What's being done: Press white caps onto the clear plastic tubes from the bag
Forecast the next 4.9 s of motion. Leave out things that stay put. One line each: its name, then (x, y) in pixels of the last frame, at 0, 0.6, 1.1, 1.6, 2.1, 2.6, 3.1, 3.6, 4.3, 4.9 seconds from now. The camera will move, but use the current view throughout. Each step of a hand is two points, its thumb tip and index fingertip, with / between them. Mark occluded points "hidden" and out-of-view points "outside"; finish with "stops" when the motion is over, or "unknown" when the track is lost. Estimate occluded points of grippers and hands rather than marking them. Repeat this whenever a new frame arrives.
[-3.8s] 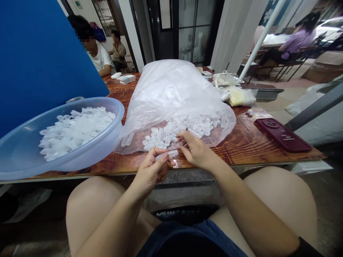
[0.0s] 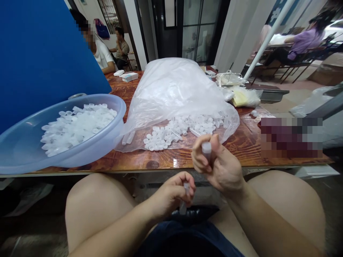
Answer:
clear plastic tube: (185, 196) (207, 233) (173, 171) (178, 159) (173, 154) (169, 153) (173, 164) (173, 162) (171, 159) (171, 153)
left hand: (192, 201)/(193, 189) outside/(219, 239) (173, 168)/(189, 168) (179, 160)/(180, 157) (173, 155)/(171, 155) (166, 157)/(165, 157) (171, 163)/(166, 156) (171, 164)/(165, 158) (170, 163)/(163, 159) (158, 150)/(165, 159)
right hand: (205, 140)/(195, 150) (168, 177)/(169, 179) (181, 171)/(179, 174) (186, 136)/(183, 134) (182, 135)/(180, 133) (171, 154)/(175, 146) (181, 165)/(177, 160) (177, 154)/(181, 156) (176, 160)/(176, 157) (182, 154)/(179, 148)

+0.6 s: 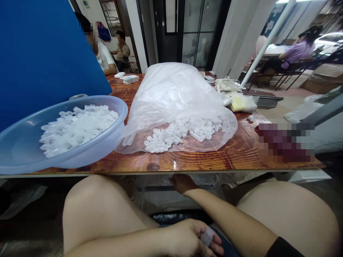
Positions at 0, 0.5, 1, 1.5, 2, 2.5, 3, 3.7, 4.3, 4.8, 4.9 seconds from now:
clear plastic tube: (207, 236) (175, 173) (179, 162) (175, 157) (172, 156) (175, 166) (175, 164) (173, 162) (173, 156) (175, 164) (175, 160)
left hand: outside/(218, 243) (176, 170)/(191, 170) (181, 162)/(181, 159) (175, 157)/(172, 157) (168, 159)/(167, 159) (173, 165)/(168, 158) (173, 166)/(167, 161) (172, 165)/(165, 161) (160, 152)/(167, 161) (163, 154)/(160, 179) (163, 155)/(162, 178)
right hand: (167, 180)/(168, 182) (182, 173)/(180, 176) (186, 139)/(183, 136) (183, 138)/(181, 136) (174, 156)/(177, 148) (183, 167)/(179, 162) (179, 157)/(182, 158) (178, 162)/(178, 159) (184, 156)/(181, 151) (182, 169)/(176, 162) (183, 161)/(178, 156)

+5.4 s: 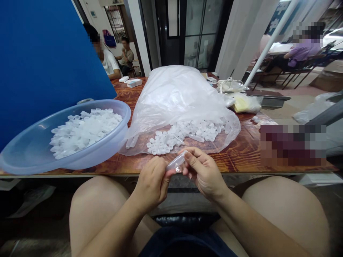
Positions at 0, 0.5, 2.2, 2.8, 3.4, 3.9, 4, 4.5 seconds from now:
clear plastic tube: (177, 161) (193, 172) hidden hidden hidden hidden hidden hidden
clear plastic tube: (133, 141) hidden hidden (188, 159) (185, 162) (185, 160) (184, 159) (183, 158)
left hand: (172, 171)/(171, 175) (146, 146)/(146, 149) unknown
right hand: (185, 152)/(181, 156) (193, 154)/(183, 166) (213, 139)/(211, 140) (197, 160)/(191, 155) (190, 157)/(185, 150) (192, 154)/(190, 142) (190, 158)/(190, 143) (189, 159)/(185, 156)

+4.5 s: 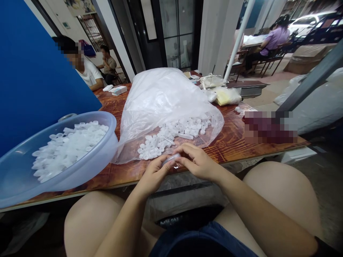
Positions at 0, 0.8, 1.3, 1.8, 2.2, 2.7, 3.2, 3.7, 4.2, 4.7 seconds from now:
clear plastic tube: (171, 159) (174, 168) (178, 160) (193, 158) hidden hidden hidden hidden hidden hidden
clear plastic tube: hidden (159, 183) (162, 201) (165, 224) (144, 192) (125, 164) (137, 162) (145, 157) (147, 161) (150, 163)
left hand: (174, 162)/(177, 163) (166, 161)/(168, 180) (170, 165)/(172, 177) (179, 239)/(172, 239) (128, 172)/(128, 183) (128, 156)/(136, 148) (138, 151)/(139, 146) (141, 158)/(137, 155) (144, 158)/(142, 156) (145, 156)/(147, 157)
right hand: (178, 158)/(174, 156) (184, 171)/(176, 165) (183, 156)/(181, 157) (189, 148)/(183, 159) (164, 197)/(164, 204) (163, 209)/(162, 200) (159, 160)/(154, 155) (160, 157)/(156, 154) (159, 161)/(153, 162) (159, 166)/(155, 165)

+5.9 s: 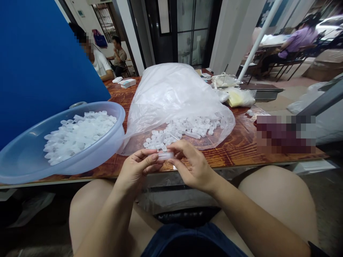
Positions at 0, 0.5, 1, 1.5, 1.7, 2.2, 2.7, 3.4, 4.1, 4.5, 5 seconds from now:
clear plastic tube: (165, 155) (168, 157) (166, 165) (170, 162) (170, 161) (179, 162) hidden hidden hidden hidden hidden
left hand: (160, 155)/(155, 152) (164, 162)/(159, 159) (155, 159)/(157, 173) (163, 170)/(162, 172) (166, 166)/(165, 172) (173, 166)/(170, 181) (145, 141)/(148, 139) (161, 138)/(160, 137) (163, 128)/(164, 129) (173, 138)/(179, 134) (176, 136)/(180, 132)
right hand: (173, 158)/(170, 145) (171, 159)/(168, 157) (172, 172)/(168, 161) (177, 160)/(175, 162) (179, 160)/(176, 159) (183, 158)/(172, 160) (159, 200)/(165, 207) (170, 204)/(171, 196) (152, 169)/(154, 160) stops

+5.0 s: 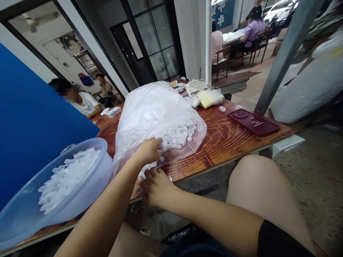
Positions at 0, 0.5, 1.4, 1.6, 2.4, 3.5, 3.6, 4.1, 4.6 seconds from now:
clear plastic tube: hidden (125, 164) (141, 169) (142, 168) (145, 171) (146, 170) (143, 170) (149, 175) (156, 171)
clear plastic tube: hidden (112, 167) (125, 168) (126, 169) (129, 174) (125, 182) (123, 181) (131, 181) (152, 195)
left hand: (158, 153)/(160, 148) (130, 164)/(125, 162) (136, 164)/(141, 162) (138, 164)/(141, 163) (140, 165)/(141, 172) (139, 171)/(141, 167) (136, 170)/(142, 165) (139, 175)/(146, 184) (155, 183)/(155, 179)
right hand: (139, 193)/(141, 181) (150, 183)/(148, 182) (148, 171)/(141, 172) (151, 172)/(141, 173) (150, 174)/(144, 165) (149, 173)/(150, 168) (151, 174)/(147, 169) (154, 177)/(145, 173) (155, 164)/(163, 169)

